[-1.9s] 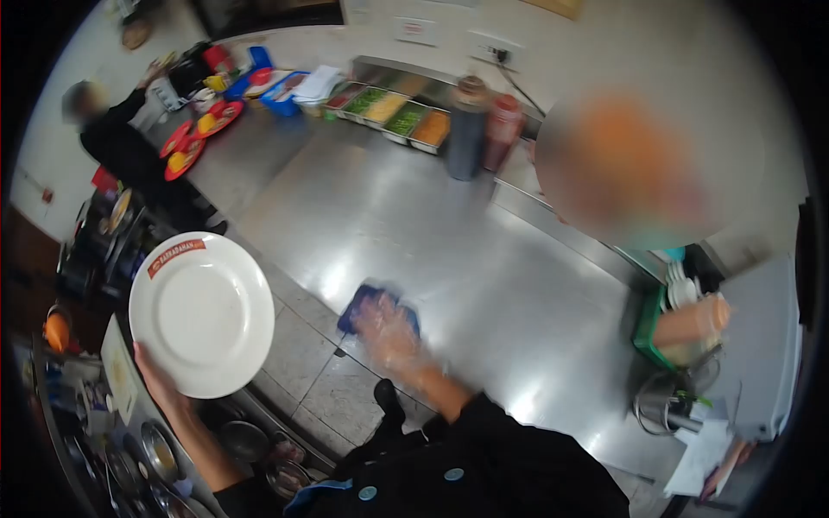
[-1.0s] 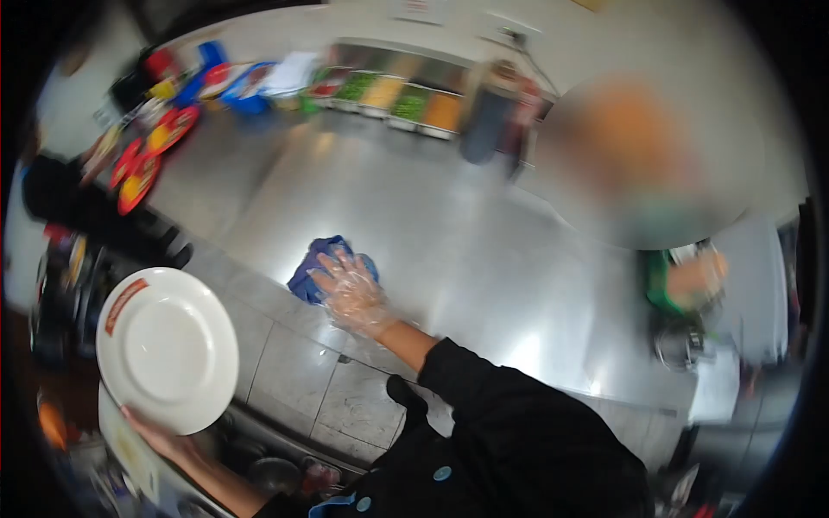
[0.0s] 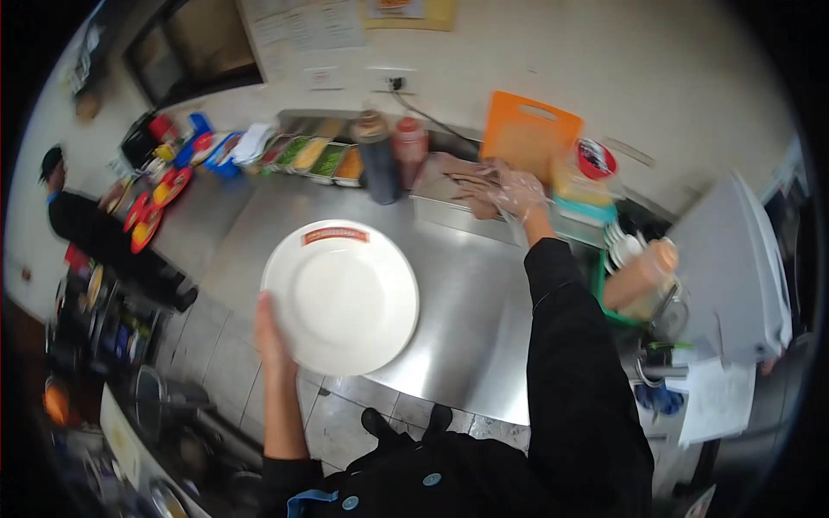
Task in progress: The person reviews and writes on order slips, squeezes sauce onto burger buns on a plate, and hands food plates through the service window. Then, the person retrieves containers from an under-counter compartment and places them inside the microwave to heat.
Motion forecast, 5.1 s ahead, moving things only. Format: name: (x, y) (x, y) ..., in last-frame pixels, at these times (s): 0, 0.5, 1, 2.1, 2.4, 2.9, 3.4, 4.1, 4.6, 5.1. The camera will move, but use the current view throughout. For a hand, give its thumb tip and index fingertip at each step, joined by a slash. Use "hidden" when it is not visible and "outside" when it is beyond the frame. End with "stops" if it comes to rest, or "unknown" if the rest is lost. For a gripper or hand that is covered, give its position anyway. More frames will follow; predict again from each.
white plate with red logo: (339, 298) (336, 309) (201, 385) hidden hidden hidden hidden hidden hidden hidden
brown cloth: (482, 188) (385, 316) (352, 396) (463, 348) (504, 243) (493, 189) stops
four-line handwritten order slip: hidden hidden hidden (231, 111) (231, 111) (243, 112) (253, 114) (248, 121) hidden hidden
left hand: (263, 297)/(277, 288) (276, 318)/(295, 310) (177, 405)/(185, 403) (212, 290)/(189, 286) (242, 194)/(226, 182) (232, 128)/(211, 127) (258, 121)/(245, 120) (240, 116)/(240, 114) unknown
right hand: (490, 185)/(507, 167) (394, 322)/(382, 311) (325, 397)/(308, 389) (455, 334)/(462, 301) (500, 224)/(520, 197) (457, 239)/(470, 221) (328, 300)/(337, 295) (316, 280)/(325, 276) (281, 207)/(291, 193) (248, 231)/(266, 203)

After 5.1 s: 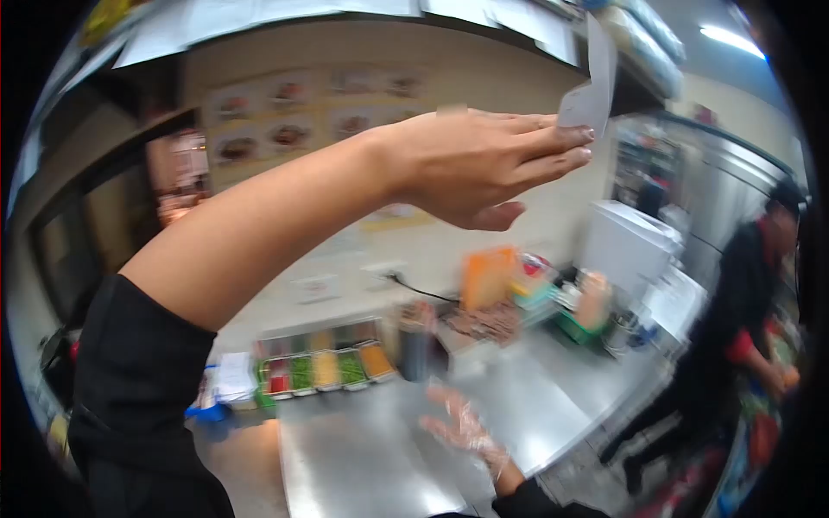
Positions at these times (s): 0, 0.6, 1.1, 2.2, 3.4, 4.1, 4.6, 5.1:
four-line handwritten order slip: (589, 88) hidden hidden hidden hidden (551, 501) (399, 467) hidden

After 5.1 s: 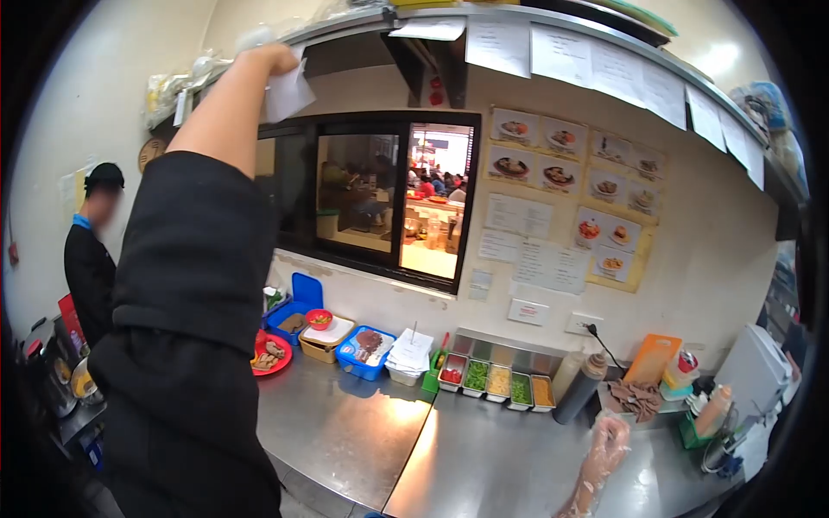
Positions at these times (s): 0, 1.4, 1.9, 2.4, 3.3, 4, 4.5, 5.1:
sliding window pane: (359, 194) (359, 194) (374, 188) (389, 183) (437, 190) stops
white order slip: (755, 162) hidden hidden hidden (761, 168) (655, 166) (584, 238) (442, 411)
white order slip: (734, 137) (734, 137) (734, 137) (734, 137) (734, 137) (745, 179) (597, 266) (450, 415)
white order slip: (706, 118) (706, 118) (706, 118) (706, 118) (706, 118) (706, 118) (702, 115) (462, 405)

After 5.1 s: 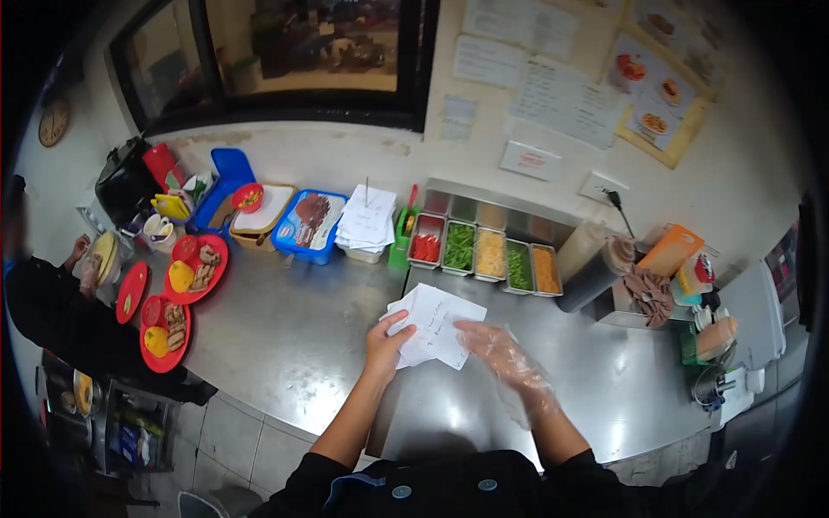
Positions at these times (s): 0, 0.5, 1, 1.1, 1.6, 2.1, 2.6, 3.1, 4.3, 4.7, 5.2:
white order slip: (414, 326) (422, 365) (418, 361) (422, 361) (393, 352) (437, 366) (428, 363) (425, 363) (429, 348) (426, 350) (406, 328)
white order slip: (427, 329) (422, 359) (422, 357) (425, 357) (396, 344) (432, 335) (431, 340) (429, 341) (370, 202) stops
white order slip: (443, 324) (436, 359) (435, 356) (439, 355) (439, 355) (504, 356) (511, 359) (511, 359) (511, 359) (508, 360) (479, 346)
red pen: (412, 198) (411, 193) (454, 343) (458, 361) (459, 361) (507, 345) (449, 358) (437, 349) (441, 350) (508, 336) (498, 342)
left hand: (415, 327)/(410, 311) (418, 354)/(413, 341) (419, 366)/(412, 342) (419, 366)/(413, 341) (386, 352)/(384, 331) (421, 345)/(414, 331) (419, 359)/(409, 326) (418, 358)/(411, 331) (406, 330)/(409, 312) (405, 341)/(401, 317) (392, 320)/(386, 304)
right hand: (470, 330)/(464, 316) (401, 192)/(407, 197) (457, 343)/(459, 345) (452, 362)/(453, 356) (453, 360)/(450, 356) (499, 337)/(502, 333) (435, 359)/(436, 355) (434, 344)/(436, 341) (433, 351)/(434, 349) (502, 343)/(502, 329) (474, 350)/(492, 335)

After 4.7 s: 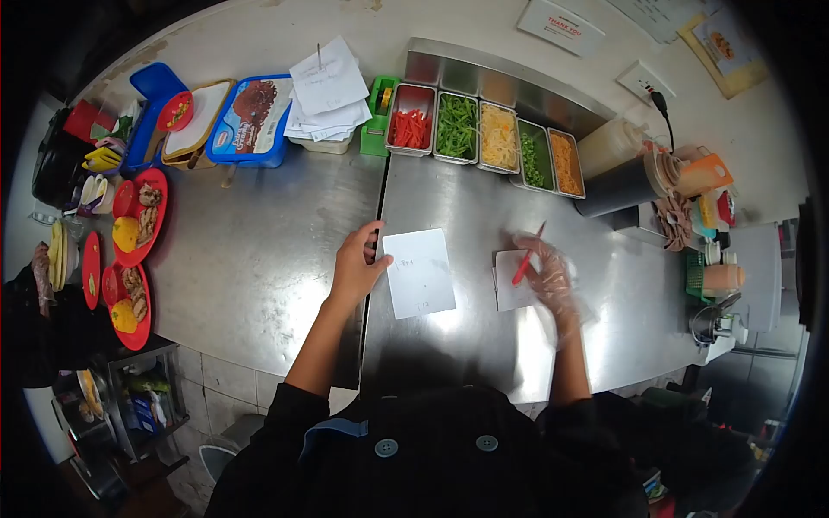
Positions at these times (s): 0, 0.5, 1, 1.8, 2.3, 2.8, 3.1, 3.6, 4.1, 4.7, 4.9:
white order slip: (420, 273) (392, 251) (371, 209) (324, 91) (329, 93) hidden hidden hidden hidden hidden hidden
white order slip: (521, 278) (489, 264) (364, 211) (324, 91) (330, 95) (330, 95) (330, 95) hidden hidden hidden hidden
red pen: (527, 255) (521, 274) (425, 201) (385, 61) (397, 58) hidden hidden hidden hidden hidden hidden
left hand: (391, 260)/(383, 227) (372, 238)/(361, 216) (338, 193)/(330, 175) (304, 100)/(284, 67) (284, 281)/(262, 260) unknown
right hand: (517, 261)/(518, 243) (485, 277)/(508, 257) (396, 197)/(421, 186) (379, 66)/(388, 72) (533, 254)/(537, 253) unknown

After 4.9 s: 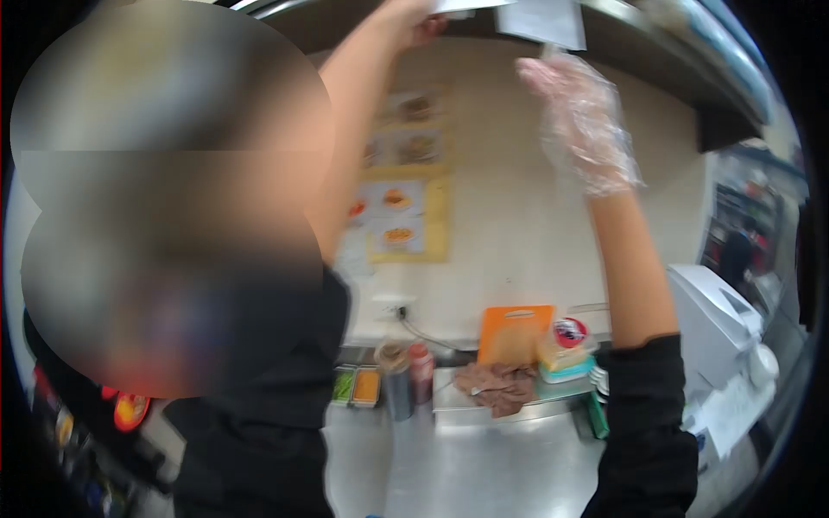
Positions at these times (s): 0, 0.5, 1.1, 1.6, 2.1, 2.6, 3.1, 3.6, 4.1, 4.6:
left hand: outside/(448, 8) (340, 484)/(334, 480) outside unknown
right hand: (563, 75)/(550, 61) (369, 483)/(365, 480) outside unknown

